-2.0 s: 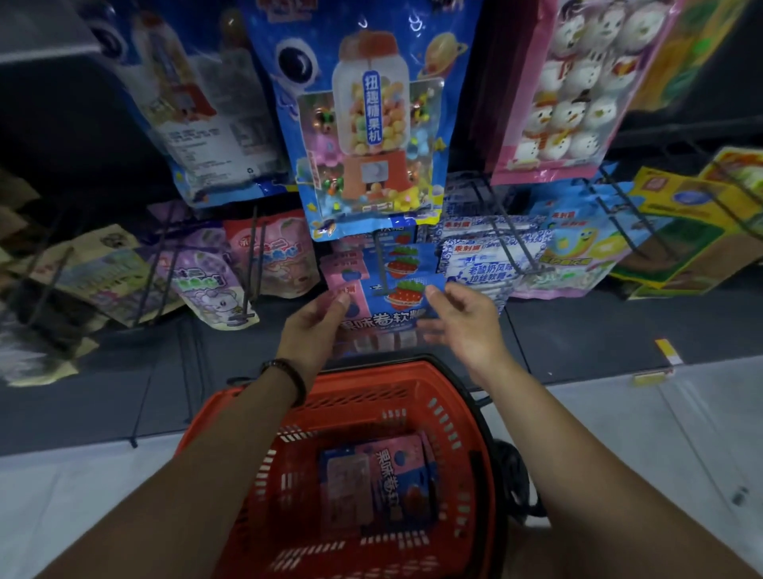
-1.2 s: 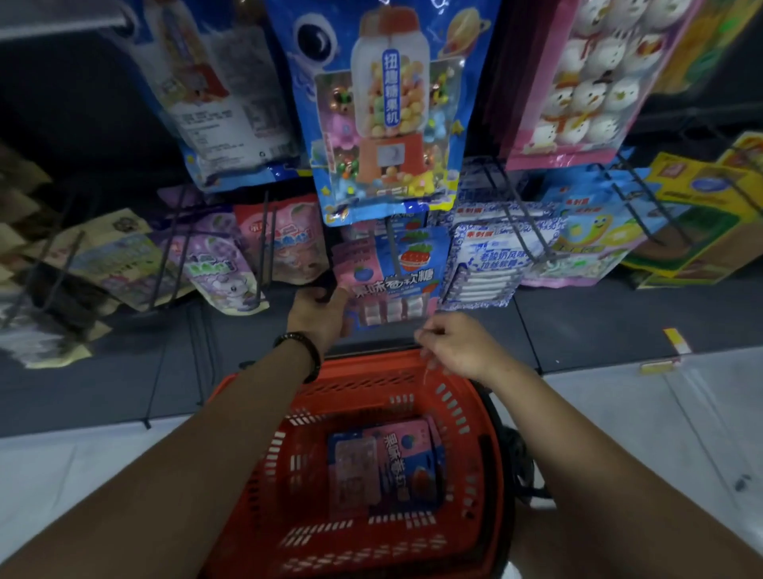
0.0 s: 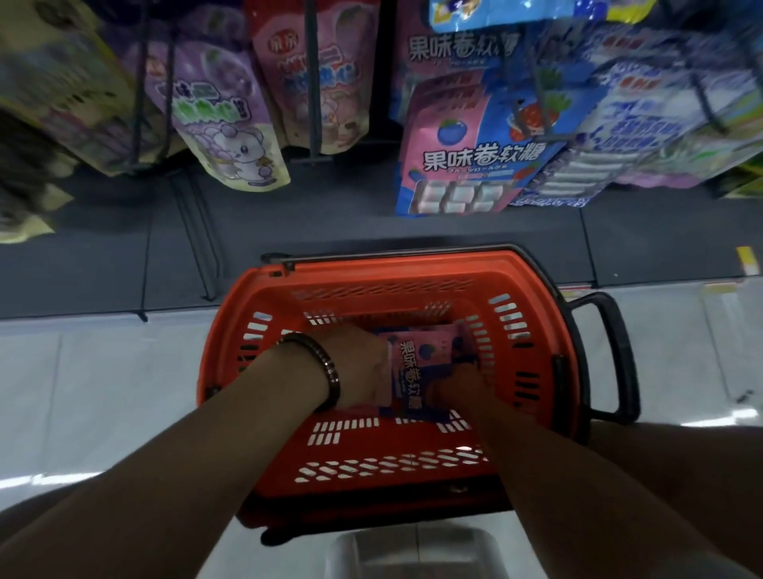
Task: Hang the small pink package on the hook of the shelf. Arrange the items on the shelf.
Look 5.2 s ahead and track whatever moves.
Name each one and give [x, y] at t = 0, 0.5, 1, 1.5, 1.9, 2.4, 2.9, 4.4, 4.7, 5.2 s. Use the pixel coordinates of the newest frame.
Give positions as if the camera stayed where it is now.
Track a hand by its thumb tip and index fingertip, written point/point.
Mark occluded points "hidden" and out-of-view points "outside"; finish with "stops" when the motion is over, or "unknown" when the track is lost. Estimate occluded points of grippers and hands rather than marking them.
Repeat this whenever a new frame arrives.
pink and blue fruit roll candy pack: [408, 371] [431, 368] [436, 355] [489, 337] [557, 331] [512, 347] [525, 332] [513, 174] [499, 169] [495, 155]
left hand: [385, 372]/[379, 369] [381, 350]/[367, 292] [378, 318]/[384, 299] [392, 302]/[365, 287] [583, 350]/[528, 289] [470, 303]/[479, 308] [460, 279]/[471, 277] [448, 132]/[432, 143] [446, 133]/[421, 156] [429, 386]/[422, 378]
right hand: [432, 388]/[432, 388] [455, 342]/[449, 342] [509, 314]/[495, 293] [532, 312]/[517, 301] [536, 332]/[524, 317] [584, 270]/[604, 226] [591, 274]/[592, 274] [617, 123]/[579, 153] [566, 162]/[571, 168] [457, 368]/[461, 370]

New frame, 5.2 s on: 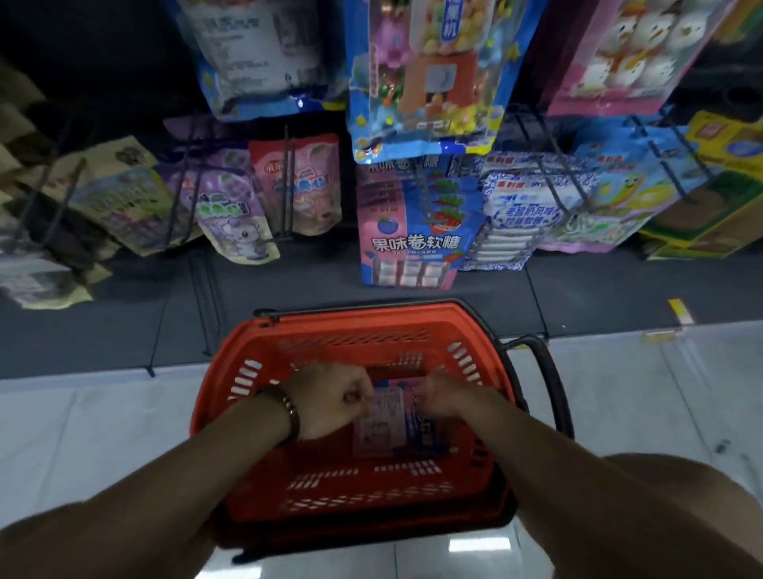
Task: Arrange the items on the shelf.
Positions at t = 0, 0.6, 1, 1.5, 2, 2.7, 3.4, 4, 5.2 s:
pink and blue fruit roll candy pack: [399, 418] [397, 423] [394, 427] [392, 403] [391, 354] [408, 342] [416, 324] [420, 252] [414, 252]
left hand: [373, 407]/[370, 402] [353, 397]/[350, 387] [348, 402]/[351, 392] [366, 402]/[354, 390] [363, 389]/[366, 371] [395, 370]/[354, 357] [395, 330]/[410, 322] [391, 244]/[400, 241] [378, 213]/[381, 228]
right hand: [412, 404]/[419, 408] [405, 388]/[407, 380] [400, 402]/[406, 396] [384, 372]/[377, 369] [440, 357]/[443, 353] [465, 350]/[464, 347] [493, 299]/[518, 269] [497, 237]/[518, 247] [471, 225]/[477, 225]

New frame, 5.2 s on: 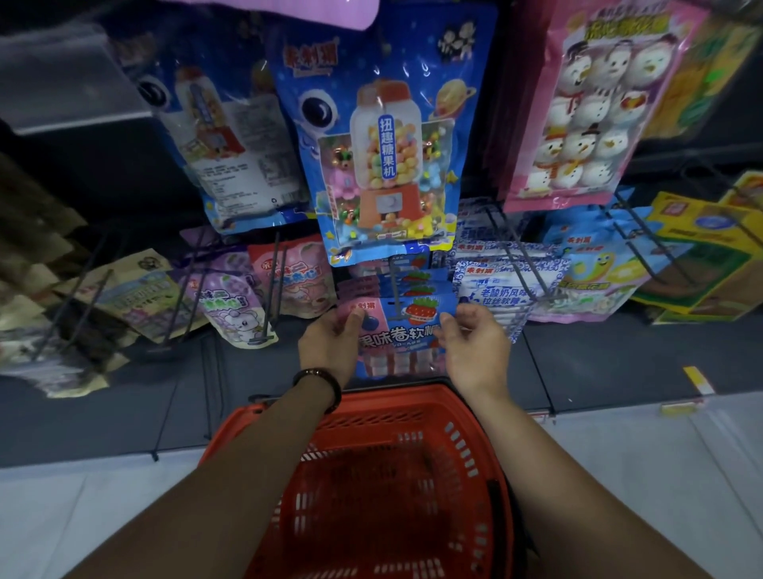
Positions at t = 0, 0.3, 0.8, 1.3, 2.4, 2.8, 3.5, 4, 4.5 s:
pink and blue fruit roll candy pack: [399, 334] [399, 333] [395, 305] [389, 284] [393, 293] stops
blue and white yogurt candy pack: [505, 296] [505, 296] [505, 296] [505, 296] [502, 273] [498, 260] [508, 263] stops
left hand: [355, 305]/[361, 317] [378, 348]/[360, 337] [401, 353]/[374, 297] [398, 322]/[370, 265] [492, 337]/[472, 275] [484, 316]/[466, 262] [441, 368]/[459, 365] [349, 264]/[373, 167] [356, 239]/[355, 127]
right hand: [444, 312]/[449, 313] [436, 343]/[435, 339] [417, 333]/[421, 295] [410, 305]/[412, 272] [507, 302]/[515, 270] [500, 275]/[500, 268] [471, 346]/[472, 303] [429, 259]/[416, 152] [421, 221]/[397, 114]

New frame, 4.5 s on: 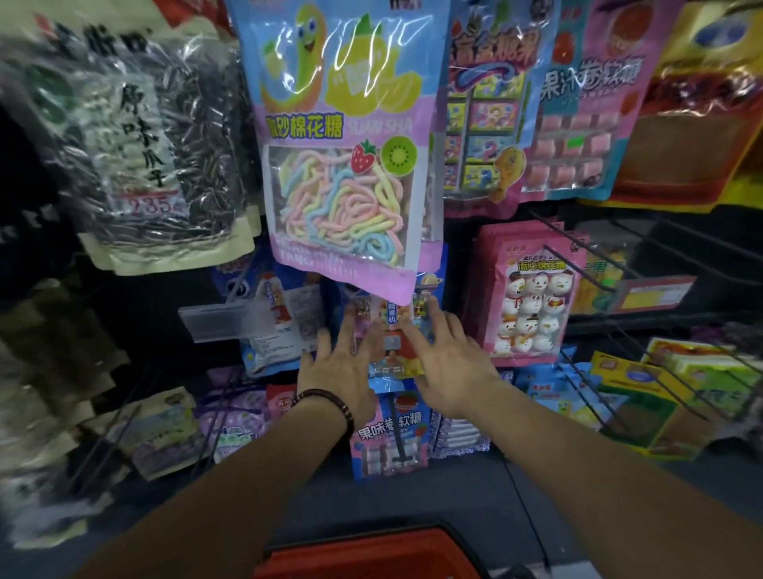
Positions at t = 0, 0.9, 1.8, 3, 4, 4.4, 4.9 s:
blue gumball machine candy bag: [389, 325] [387, 347] stops
pastel rope marshmallow bag: [343, 141] [343, 141] [338, 141] [344, 127] stops
clear and cream sunflower seed bag: [141, 141] [141, 141] [141, 141] [141, 141] [130, 131] [157, 128] [159, 123]
left hand: [371, 393]/[376, 316] [312, 383]/[311, 351] [309, 226]/[303, 60] [347, 156]/[305, 40] [133, 150]/[54, 18] [167, 134]/[107, 24] [170, 147]/[128, 27]
right hand: [420, 380]/[404, 310] [445, 355]/[422, 285] [411, 187]/[393, 109] [377, 169]/[364, 59] [173, 147]/[118, 9] [184, 144]/[154, 35] [196, 128]/[175, 45]

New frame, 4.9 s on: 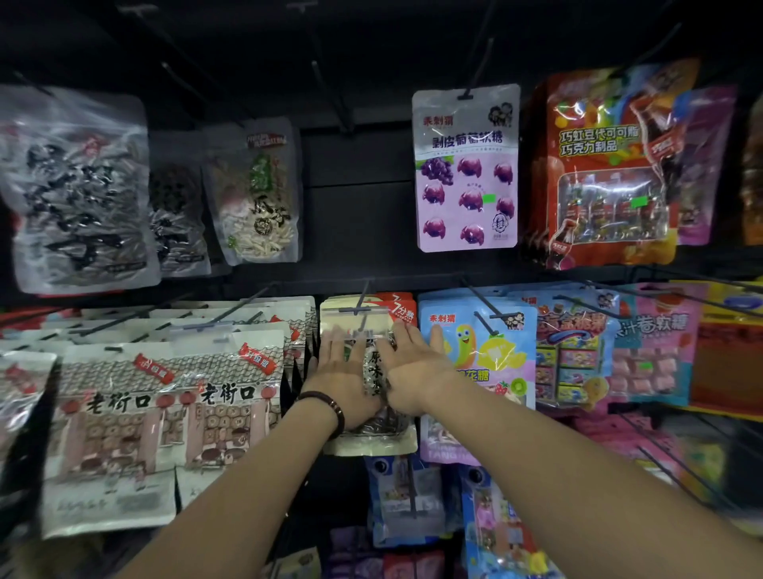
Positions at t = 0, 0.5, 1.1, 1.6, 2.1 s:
white seed bag with storefront picture: [229, 414] [229, 414] [230, 421] [246, 398] [235, 408]
left hand: [383, 400]/[362, 330] [358, 430]/[351, 370] [231, 431]/[214, 379] [250, 384]/[238, 353] [255, 422]/[231, 382]
right hand: [399, 389]/[385, 337] [388, 429]/[369, 364] [286, 442]/[250, 374] [299, 397]/[269, 347] [300, 433]/[264, 371]

